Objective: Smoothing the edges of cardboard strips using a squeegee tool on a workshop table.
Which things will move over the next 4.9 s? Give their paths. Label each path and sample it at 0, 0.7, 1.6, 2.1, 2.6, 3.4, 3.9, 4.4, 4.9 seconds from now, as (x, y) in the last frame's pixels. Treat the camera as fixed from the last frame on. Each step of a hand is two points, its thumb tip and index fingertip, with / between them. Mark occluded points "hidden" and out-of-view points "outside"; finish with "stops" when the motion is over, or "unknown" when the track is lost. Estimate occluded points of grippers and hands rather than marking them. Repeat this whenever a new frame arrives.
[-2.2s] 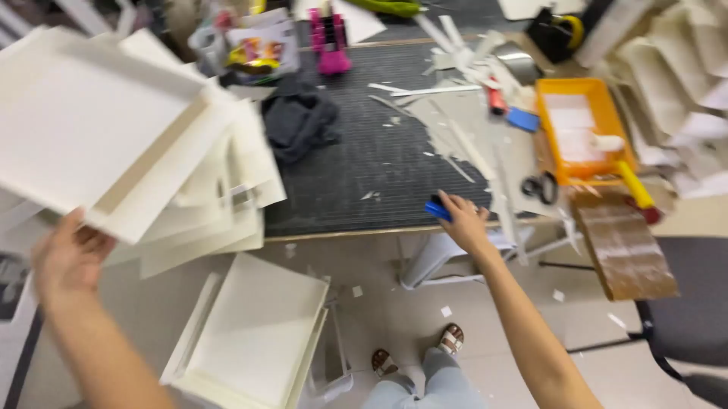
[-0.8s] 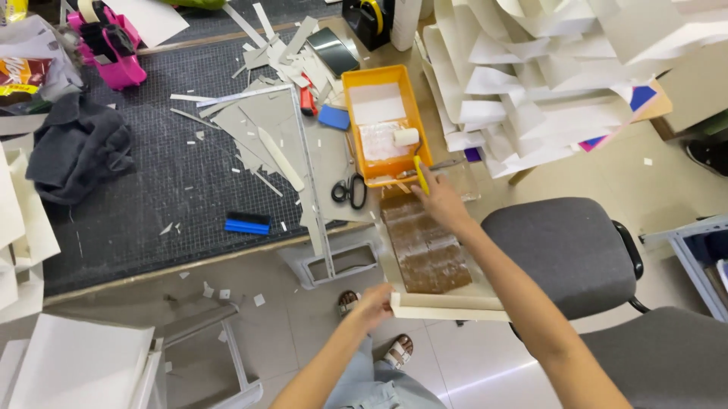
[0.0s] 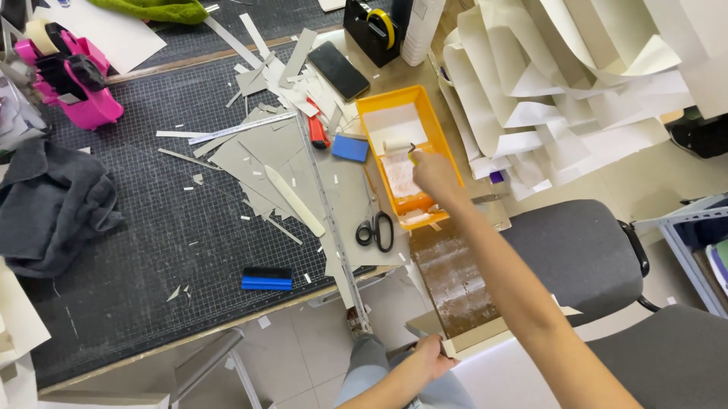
white paper-covered cardboard box tray: (483, 337) (496, 321) (485, 335) (474, 332) (468, 338) (470, 329) (472, 331) stops
glue roller with yellow handle: (413, 157) (434, 142) (516, 289) (506, 324) (460, 345) (565, 304) (585, 303) (455, 351) (473, 353)
left hand: (443, 340)/(450, 333) (468, 331)/(470, 332) (488, 334)/(474, 339) (477, 327)/(465, 323) (477, 326)/(464, 321) (473, 330)/(461, 328) (473, 330)/(463, 328) (475, 326)/(467, 321) (475, 323)/(464, 320)
right hand: (431, 171)/(416, 164) (451, 155)/(445, 150) (564, 305)/(541, 295) (547, 341)/(525, 338) (512, 361)/(484, 358) (615, 322)/(589, 318) (631, 320)/(603, 317) (494, 363)/(477, 361) (519, 373)/(498, 368)

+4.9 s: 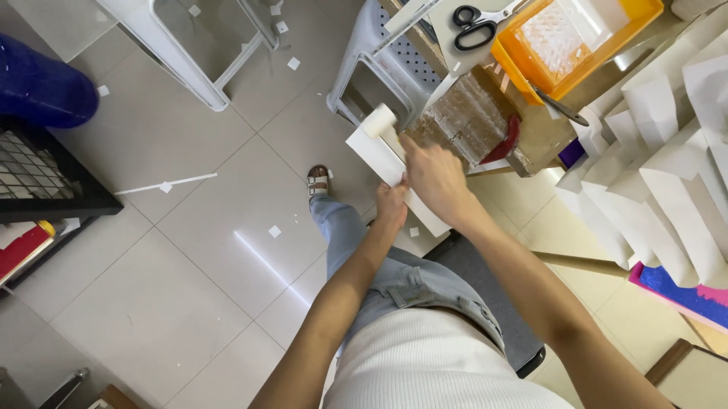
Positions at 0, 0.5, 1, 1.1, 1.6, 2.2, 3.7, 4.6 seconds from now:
white paper-covered cardboard box tray: (396, 178) (403, 170) (400, 173) (404, 174) (381, 148) (419, 170) (403, 180) (401, 174)
glue roller with yellow handle: (400, 136) (499, 241) (406, 137) (390, 118) (412, 44) (499, 198) (453, 207) (481, 233)
left hand: (410, 173)/(407, 166) (409, 171)/(406, 167) (411, 169)/(407, 165) (409, 168)/(406, 164) (417, 237)/(423, 230) (434, 118)/(396, 145) (415, 183)/(404, 175) (409, 180)/(397, 175)
right hand: (412, 162)/(405, 147) (518, 263)/(505, 246) (422, 156)/(415, 150) (406, 132)/(400, 126) (411, 91)/(403, 82) (471, 223)/(483, 211) (471, 230)/(461, 209) (504, 266)/(494, 247)

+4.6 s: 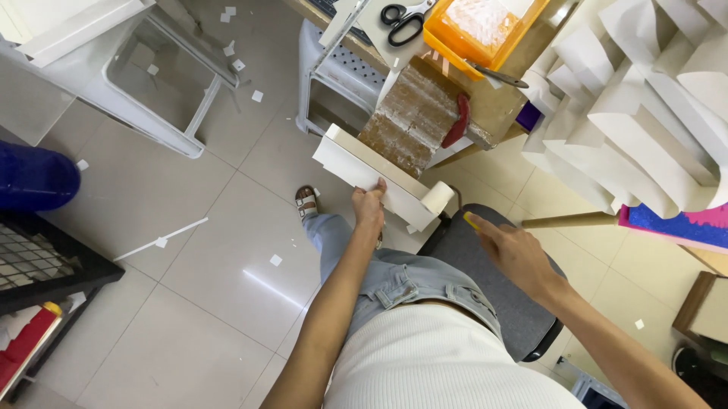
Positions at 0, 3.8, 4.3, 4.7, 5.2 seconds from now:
glue roller with yellow handle: (465, 214) (478, 61) stops
left hand: (385, 179)/(373, 178) outside unknown

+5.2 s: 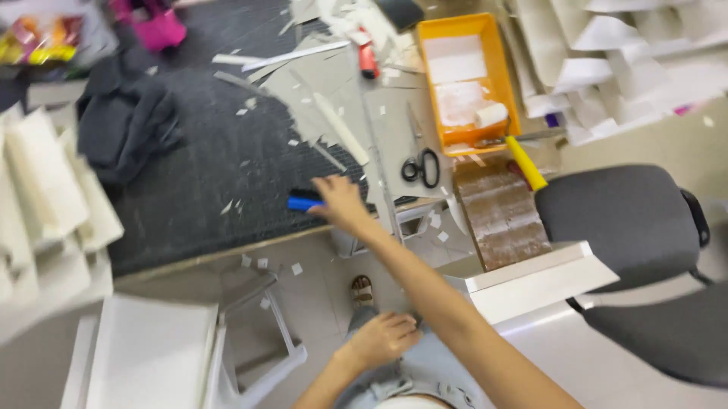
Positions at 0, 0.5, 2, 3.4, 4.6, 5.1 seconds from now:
white paper-covered cardboard box tray: (535, 282) (539, 282) (510, 258) (516, 262) (509, 259) (505, 260)
blue squeegee with black felt edge: (305, 200) (601, 321) (498, 285) (475, 289) (506, 290) (514, 289)
left hand: (414, 339)/(419, 338) (496, 318)/(503, 314) (549, 263)/(553, 259) (507, 265)/(533, 259) (516, 252)/(531, 233) (512, 254)/(508, 245)
right hand: (318, 217)/(318, 184) (587, 330)/(588, 322) (499, 263)/(496, 273) (470, 288)/(480, 282) (519, 264)/(505, 273) (518, 263)/(510, 276)

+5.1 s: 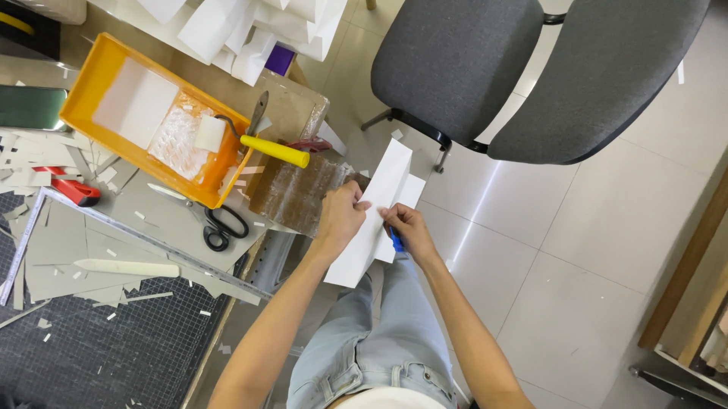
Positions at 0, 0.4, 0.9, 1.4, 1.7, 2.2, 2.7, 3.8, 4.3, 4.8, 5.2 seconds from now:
white paper-covered cardboard box tray: (373, 212) (385, 202) (386, 203) (377, 209) (377, 213) (371, 204) (382, 192) (384, 182) (376, 191) (380, 187) (383, 191)
blue squeegee with black felt edge: (395, 237) (391, 233) (397, 204) (402, 199) (367, 286) (407, 160) (393, 202) (356, 253) (394, 169) (373, 209) (380, 196)
left hand: (371, 205)/(361, 200) (375, 205)/(375, 173) (370, 206)/(382, 172) (379, 200)/(383, 171) (377, 205)/(385, 178) (366, 281)/(360, 241) (369, 265)/(360, 223) (364, 256)/(355, 223) (369, 257)/(353, 223) (380, 261)/(321, 238) (376, 237)/(341, 242)
right hand: (381, 208)/(386, 224) (378, 203)/(389, 220) (398, 200)/(403, 196) (396, 203)/(402, 194) (371, 285)/(376, 275) (410, 169)/(407, 146) (393, 211)/(388, 197) (363, 255)/(357, 241) (394, 180)/(391, 165) (383, 219)/(374, 205) (383, 194)/(374, 180)

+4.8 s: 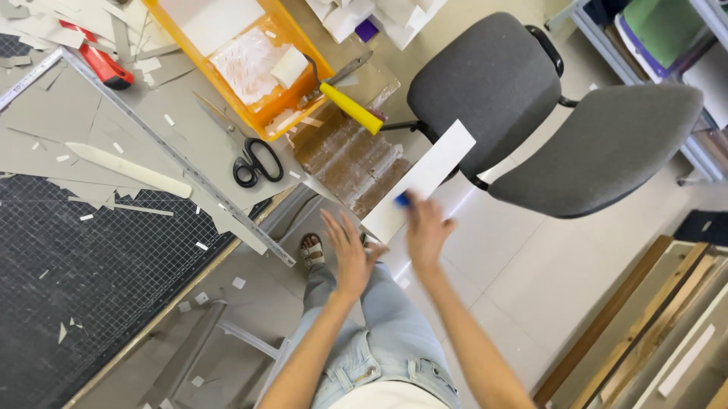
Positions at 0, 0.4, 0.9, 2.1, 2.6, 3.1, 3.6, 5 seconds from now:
white paper-covered cardboard box tray: (419, 182) (420, 186) (417, 184) (421, 183) (418, 181) (417, 180) (417, 179) (371, 229)
blue squeegee with black felt edge: (404, 200) (417, 190) (394, 202) (387, 226) (387, 221) (406, 209) (389, 218) (407, 198)
left hand: (392, 250)/(347, 211) (399, 226)/(359, 222) (398, 223)/(365, 218) (388, 238)/(370, 227) (384, 239)/(372, 234) (386, 237)/(372, 233) (382, 240)/(374, 230) (341, 287)/(336, 267)
right hand: (409, 212)/(407, 196) (420, 189)/(417, 174) (398, 201)/(391, 194) (398, 226)/(396, 207) (390, 233)/(388, 216) (405, 225)/(403, 205) (401, 225)/(397, 207) (425, 208)/(412, 189)

